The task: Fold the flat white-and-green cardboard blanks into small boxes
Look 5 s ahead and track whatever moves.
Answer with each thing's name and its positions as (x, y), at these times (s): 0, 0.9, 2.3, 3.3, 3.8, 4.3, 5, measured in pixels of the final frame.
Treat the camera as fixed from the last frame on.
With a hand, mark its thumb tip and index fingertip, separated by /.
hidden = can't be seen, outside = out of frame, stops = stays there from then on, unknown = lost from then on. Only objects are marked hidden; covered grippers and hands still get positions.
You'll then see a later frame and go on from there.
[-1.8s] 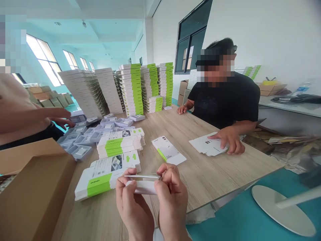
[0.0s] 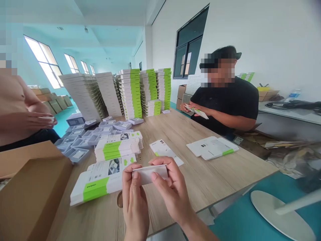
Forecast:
white-and-green cardboard box: (150, 175) (140, 126) (136, 127) (135, 128) (132, 134) (135, 133) (131, 131)
left hand: (134, 170)/(137, 167) (146, 132)/(133, 121) (140, 132)/(134, 119) (125, 127)/(131, 129) (122, 131)/(127, 135) (128, 129)/(131, 132) (114, 127)/(128, 131)
right hand: (154, 171)/(153, 165) (148, 123)/(141, 121) (142, 131)/(137, 125) (140, 124)/(139, 124) (142, 131)/(137, 128) (142, 130)/(139, 129) (147, 121)/(140, 117)

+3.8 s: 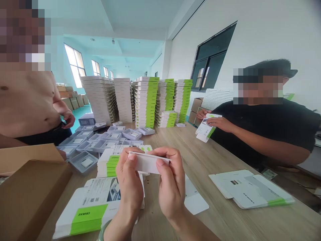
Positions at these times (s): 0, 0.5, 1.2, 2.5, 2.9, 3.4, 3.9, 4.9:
white-and-green cardboard box: (149, 164) (152, 162) (149, 160) (154, 163) (151, 165) (165, 170) (171, 176) (177, 167)
white-and-green cardboard box: (93, 204) (93, 204) (93, 204) (93, 204) (93, 204) (93, 204) (93, 204) (115, 195)
left hand: (133, 152)/(140, 157) (142, 151)/(144, 154) (125, 149)/(140, 151) (142, 157)/(139, 146) (138, 153)/(133, 146) (144, 147)/(131, 139) (131, 170)/(124, 160) (132, 162)/(123, 159)
right hand: (162, 158)/(156, 153) (161, 155)/(157, 152) (169, 144)/(159, 135) (176, 147)/(169, 141) (163, 147)/(157, 139) (165, 139)/(163, 137) (160, 163)/(162, 155) (147, 193)/(138, 199)

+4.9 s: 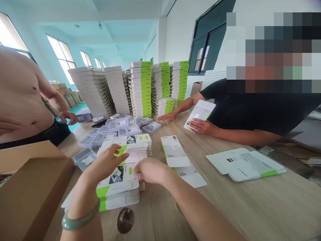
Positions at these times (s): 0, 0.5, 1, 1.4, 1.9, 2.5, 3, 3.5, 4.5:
white-and-green cardboard box: (114, 181) (124, 160) (125, 145) (136, 146) (142, 164) (138, 134) (141, 136) (155, 142) hidden
left hand: (129, 150)/(122, 149) (129, 157)/(120, 153) (127, 139)/(125, 138) (135, 148)/(135, 146) (143, 183)/(159, 160) (140, 131)/(140, 136) (141, 134)/(129, 130) (150, 145)/(133, 117) outside
right hand: (146, 177)/(138, 183) (139, 153)/(133, 158) (151, 130)/(150, 125) (152, 137)/(154, 138) (159, 133)/(164, 140) (146, 130)/(143, 131) (148, 131)/(146, 128) (161, 130)/(160, 119) outside

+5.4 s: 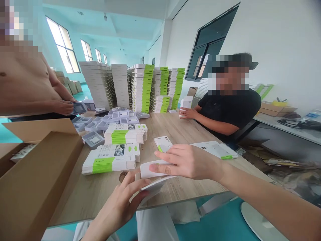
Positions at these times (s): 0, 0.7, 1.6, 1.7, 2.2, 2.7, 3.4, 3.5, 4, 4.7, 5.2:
white-and-green cardboard box: (155, 177) (156, 193) (160, 192) (161, 192) (156, 193) (159, 189) (161, 187) (165, 186) (159, 187) (154, 188) (153, 179)
left hand: (141, 189)/(149, 181) (133, 201)/(128, 171) (148, 192)/(159, 181) (150, 188)/(160, 176) (151, 186)/(166, 185) (154, 181)/(159, 173) (157, 178)/(158, 192) (159, 180)/(164, 187) (156, 178)/(154, 195) (144, 178)/(154, 172) (141, 183)/(149, 168)
right hand: (165, 163)/(150, 165) (153, 179)/(167, 184) (151, 175)/(159, 178) (151, 176)/(162, 182) (148, 182)/(160, 185) (168, 177)/(179, 179) (182, 198)/(169, 181) (176, 187)/(170, 187) (167, 170)/(162, 179) (162, 179)/(159, 185) (161, 173)/(159, 180)

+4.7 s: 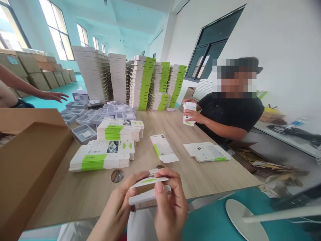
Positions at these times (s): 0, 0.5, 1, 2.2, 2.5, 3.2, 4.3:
white-and-green cardboard box: (148, 191) (147, 181) (143, 182) (147, 178) (148, 178) (149, 175) (142, 196)
left hand: (138, 181)/(149, 172) (134, 186)/(144, 168) (134, 176)/(140, 171) (140, 169)/(145, 169) (139, 169)/(145, 170) (135, 168)/(145, 165) (129, 171)/(135, 162)
right hand: (158, 181)/(155, 188) (157, 175)/(154, 183) (154, 181)/(158, 175) (156, 172)/(150, 170) (158, 172)/(152, 164) (160, 168)/(150, 167) (150, 169)/(155, 168)

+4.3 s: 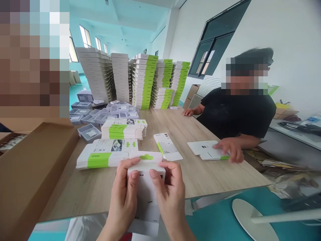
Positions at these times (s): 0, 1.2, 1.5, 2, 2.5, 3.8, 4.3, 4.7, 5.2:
white-and-green cardboard box: (146, 194) (156, 152) (159, 145) (173, 143) (172, 140) stops
white-and-green cardboard box: (106, 153) (106, 153) (108, 151) (130, 172) (145, 190) (148, 174) (153, 172) (158, 165) hidden
white-and-green cardboard box: (167, 147) (167, 147) (167, 147) (175, 129) stops
left hand: (133, 169)/(139, 161) (120, 160)/(120, 152) (109, 159)/(113, 154) (116, 161)/(118, 166) (130, 179)/(138, 186) (138, 178)/(121, 153) (139, 176)/(129, 165) (138, 178)/(140, 168) (138, 184)/(153, 178)
right hand: (153, 167)/(159, 166) (160, 154)/(162, 151) (150, 161)/(148, 151) (157, 149)/(153, 139) (147, 162)/(157, 163) (155, 177)/(157, 155) (156, 175)/(161, 161) (190, 157)/(168, 150) (167, 169)/(152, 161)

